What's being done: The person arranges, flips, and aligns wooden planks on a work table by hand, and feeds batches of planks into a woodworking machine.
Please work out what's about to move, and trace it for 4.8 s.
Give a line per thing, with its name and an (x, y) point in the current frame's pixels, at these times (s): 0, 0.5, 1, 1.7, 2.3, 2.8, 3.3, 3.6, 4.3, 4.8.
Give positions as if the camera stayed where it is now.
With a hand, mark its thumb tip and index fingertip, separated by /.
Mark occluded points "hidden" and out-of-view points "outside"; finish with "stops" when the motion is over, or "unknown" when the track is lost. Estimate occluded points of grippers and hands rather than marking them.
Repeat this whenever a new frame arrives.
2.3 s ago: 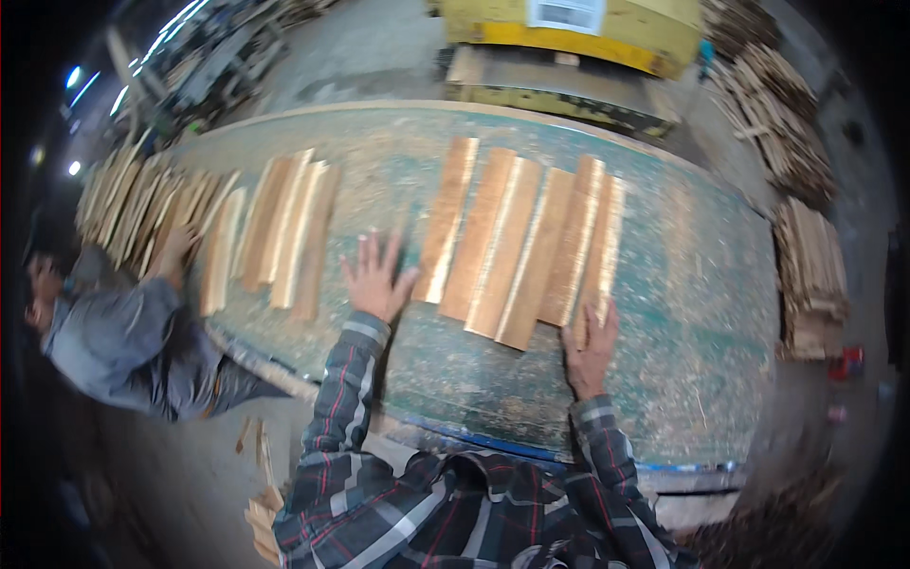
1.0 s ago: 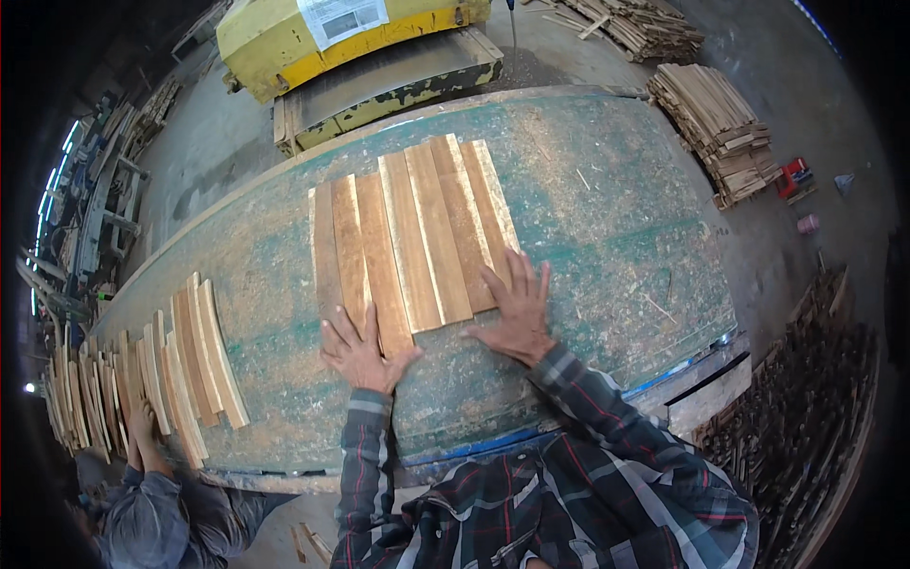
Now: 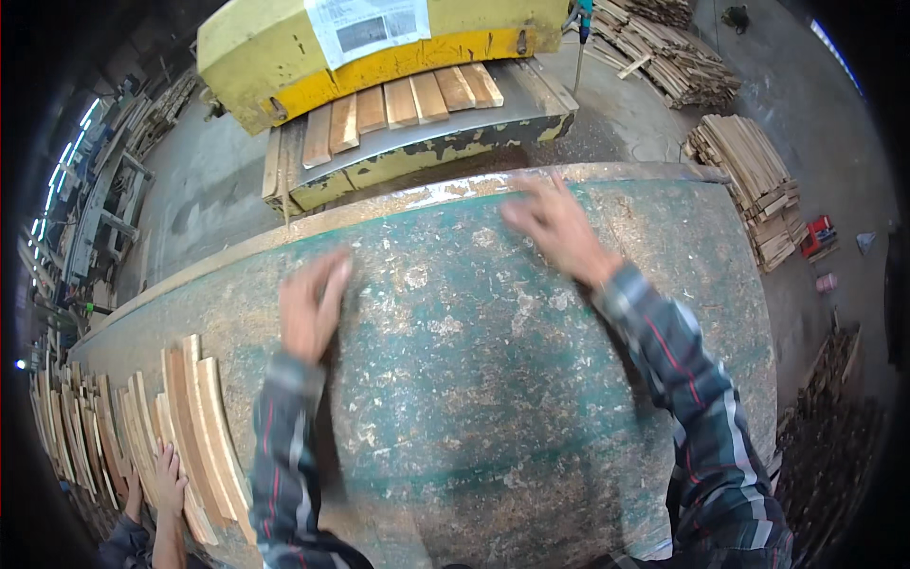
batch of wooden planks: (192, 434) (244, 430) (305, 432) (420, 447) (434, 459) (430, 460) (436, 462) (457, 437) (402, 125) (358, 109)
batch of wooden planks: hidden hidden hidden hidden (166, 469) (166, 469) (166, 469) (166, 469) (166, 469) (198, 459)
left hand: (341, 272)/(336, 253) (178, 462)/(161, 453) (210, 430)/(190, 437) (373, 457)/(307, 429) (437, 550)/(390, 508) (393, 538)/(324, 500) (411, 524)/(349, 475) (451, 527)/(391, 481) (375, 197)/(336, 171) (278, 499)/(249, 480)
right hand: (512, 220)/(512, 211) (593, 425)/(600, 393) (597, 423)/(604, 390) (521, 505)/(550, 455) (527, 538)/(556, 487) (497, 545)/(550, 485) (500, 540)/(554, 474) (527, 520)/(564, 454) (470, 175)/(496, 119) (573, 421)/(584, 412)

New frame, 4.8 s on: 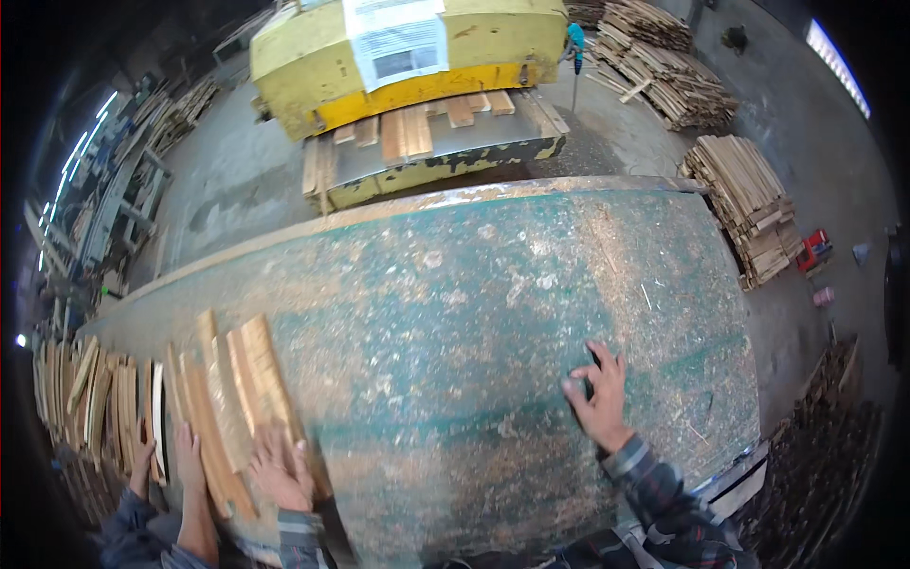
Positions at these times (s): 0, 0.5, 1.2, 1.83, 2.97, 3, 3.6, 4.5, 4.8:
batch of wooden planks: (227, 413) (248, 421) (250, 425) (250, 425) (269, 411) (270, 413) (356, 373) (473, 380) (480, 383)
pale wooden plank: (270, 387) (304, 405) (408, 282) (413, 242) (402, 335) (403, 334) (468, 340) (626, 381) (634, 405)
left hand: (304, 445)/(280, 426) (369, 428)/(323, 415) (432, 335)/(422, 304) (431, 290)/(422, 260) (238, 451)/(213, 470) (242, 451)/(216, 471) (332, 415)/(293, 418) (447, 457)/(435, 426) (490, 489)/(487, 456)
right hand: (570, 382)/(579, 378) (562, 437)/(579, 412) (557, 437)/(575, 412) (556, 437)/(577, 411) (435, 387)/(442, 345) (436, 388)/(443, 347) (494, 402)/(504, 362) (559, 456)/(591, 406) (525, 498)/(548, 438)

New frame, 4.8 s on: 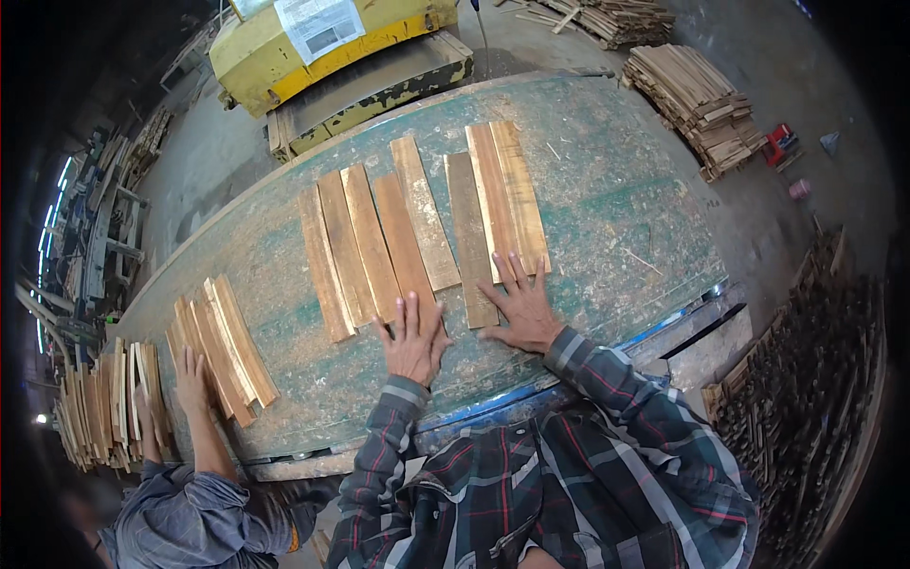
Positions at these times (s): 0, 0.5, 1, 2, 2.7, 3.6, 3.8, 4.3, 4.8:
batch of wooden planks: (415, 235) (413, 223) (415, 217) (335, 80) (335, 80) hidden hidden hidden hidden
pale wooden plank: (522, 196) (522, 186) (489, 158) (393, 45) hidden hidden hidden hidden hidden
batch of wooden planks: (223, 349) (223, 349) (223, 349) (223, 349) (240, 351) (314, 317) (365, 300) (431, 284) (426, 274)
left hand: (453, 343)/(438, 303) (372, 299)/(320, 288) (416, 324)/(363, 278) (345, 314)/(321, 299) (218, 354)/(203, 365) (247, 294)/(224, 310) (307, 260)/(269, 276) (407, 271)/(356, 258) (469, 354)/(442, 313)
right hand: (481, 337)/(485, 274) (504, 275)/(541, 218) (492, 304)/(512, 226) (471, 257)/(466, 241) (492, 255)/(495, 238) (484, 268)/(496, 240) (477, 270)/(484, 236) (494, 340)/(505, 276) (477, 365)/(482, 305)

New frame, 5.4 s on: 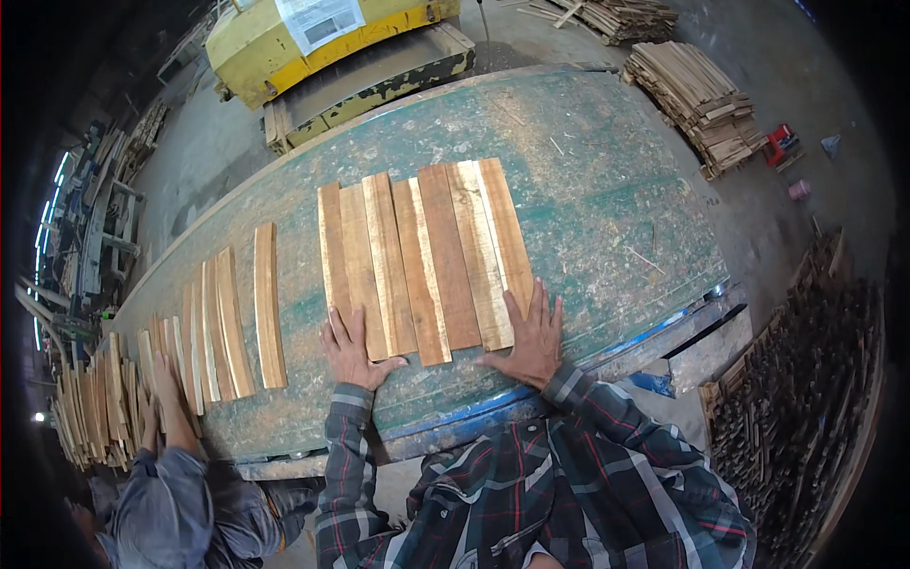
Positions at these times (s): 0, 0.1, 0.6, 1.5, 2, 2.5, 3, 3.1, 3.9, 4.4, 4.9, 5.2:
batch of wooden planks: (424, 263) (429, 259) (414, 182) (355, 64) (355, 64) (355, 64) (355, 64) (355, 64) (355, 64) (355, 64) hidden hidden
batch of wooden planks: (227, 320) (227, 320) (227, 320) (275, 311) (286, 314) (327, 273) (431, 236) (429, 236) (443, 205) (446, 192) (435, 221) (435, 230)
reddish plank with pale edge: hidden hidden hidden hidden (219, 345) (244, 301) (339, 261) (338, 259) (347, 108) (351, 105) (343, 232) (340, 245)
left hand: (409, 364)/(357, 309) (418, 359)/(373, 304) (424, 257)/(382, 215) (254, 361)/(237, 358) (226, 347)/(213, 357) (284, 311)/(257, 312) (402, 280)/(359, 264) (395, 288)/(363, 273) (355, 142)/(342, 133) (348, 137)/(337, 128) (394, 326)/(355, 298) (433, 347)/(377, 305)
right hand: (481, 359)/(513, 290) (484, 356)/(513, 288) (474, 239)/(489, 177) (513, 266)/(516, 253) (517, 259)/(521, 243) (501, 281)/(511, 245) (507, 297)/(523, 254) (515, 283)/(524, 251) (520, 249)/(530, 229) (517, 253)/(529, 234) (504, 280)/(524, 230) (473, 336)/(490, 271)

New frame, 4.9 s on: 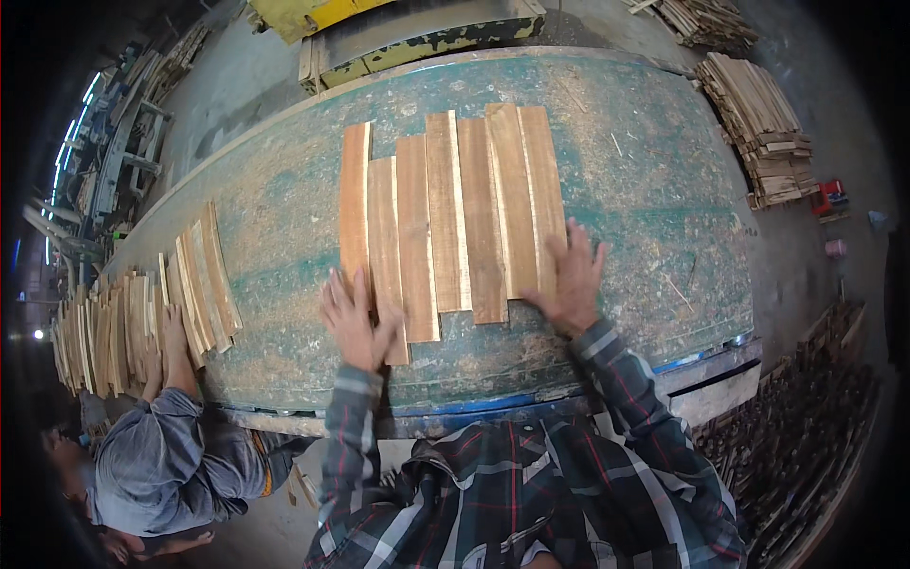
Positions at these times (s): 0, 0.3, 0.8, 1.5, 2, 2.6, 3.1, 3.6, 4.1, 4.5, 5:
batch of wooden planks: (458, 220) (457, 225) (446, 210) (420, 24) outside stops
reddish plank with pale edge: (354, 206) (348, 222) (344, 204) (356, 34) (325, 33) hidden hidden hidden hidden hidden hidden
batch of wooden planks: (202, 284) (202, 284) (202, 284) (202, 284) (202, 284) (250, 275) (289, 276) (328, 254) (350, 252) (370, 250) (377, 243)
brown wooden plank: hidden hidden (274, 225) (274, 225) (274, 225) (274, 225) (274, 225) (391, 229) (474, 114) (455, 38) (493, 142)
left hand: (397, 311)/(360, 274) (435, 336)/(382, 285) (432, 324)/(385, 268) (395, 75)/(366, 56) (360, 266)/(332, 241) (272, 239)/(235, 243) (211, 272)/(202, 294) (276, 237)/(249, 251) unknown
right hand: (523, 285)/(555, 233) (478, 334)/(510, 271) (494, 319)/(540, 251) (462, 59)/(491, 27) (492, 234)/(501, 233) unknown

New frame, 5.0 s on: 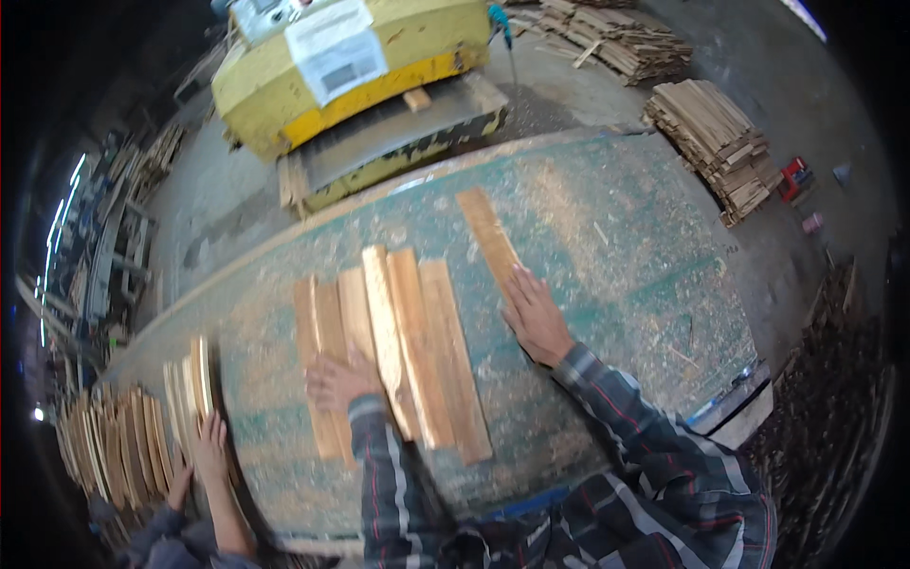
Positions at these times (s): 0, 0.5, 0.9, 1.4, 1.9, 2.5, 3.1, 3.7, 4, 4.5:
batch of wooden planks: (391, 356) (422, 350) (418, 342) (426, 329) (418, 267) (407, 107) stops
brown wooden plank: (493, 249) (516, 327) (516, 312) (518, 292) (514, 235) (443, 90) (443, 90) hidden hidden hidden
batch of wooden planks: (192, 395) (192, 395) (192, 395) (192, 395) (192, 395) (192, 395) (270, 419) (300, 401) (380, 400) (445, 389)
orange-brown wooden plank: hidden (301, 424) (301, 424) (301, 424) (301, 424) (301, 424) (301, 424) (360, 412) (468, 387) (529, 318)
left hand: (353, 346)/(316, 359) (426, 435)/(372, 402) (412, 425)/(366, 398) (442, 434)/(393, 376) (445, 372)/(405, 320) (355, 294)/(340, 280) (231, 398)/(211, 396) (250, 367)/(231, 380) (318, 344)/(287, 366) (404, 359)/(364, 353)
right hand: (506, 314)/(509, 280) (513, 448)/(529, 377) (506, 428)/(533, 365) (495, 426)/(507, 360) (484, 358)/(485, 304) (479, 275)/(494, 277) (557, 349)/(564, 323) (558, 355)/(569, 329) (522, 399)/(529, 360) (541, 359)/(541, 329)

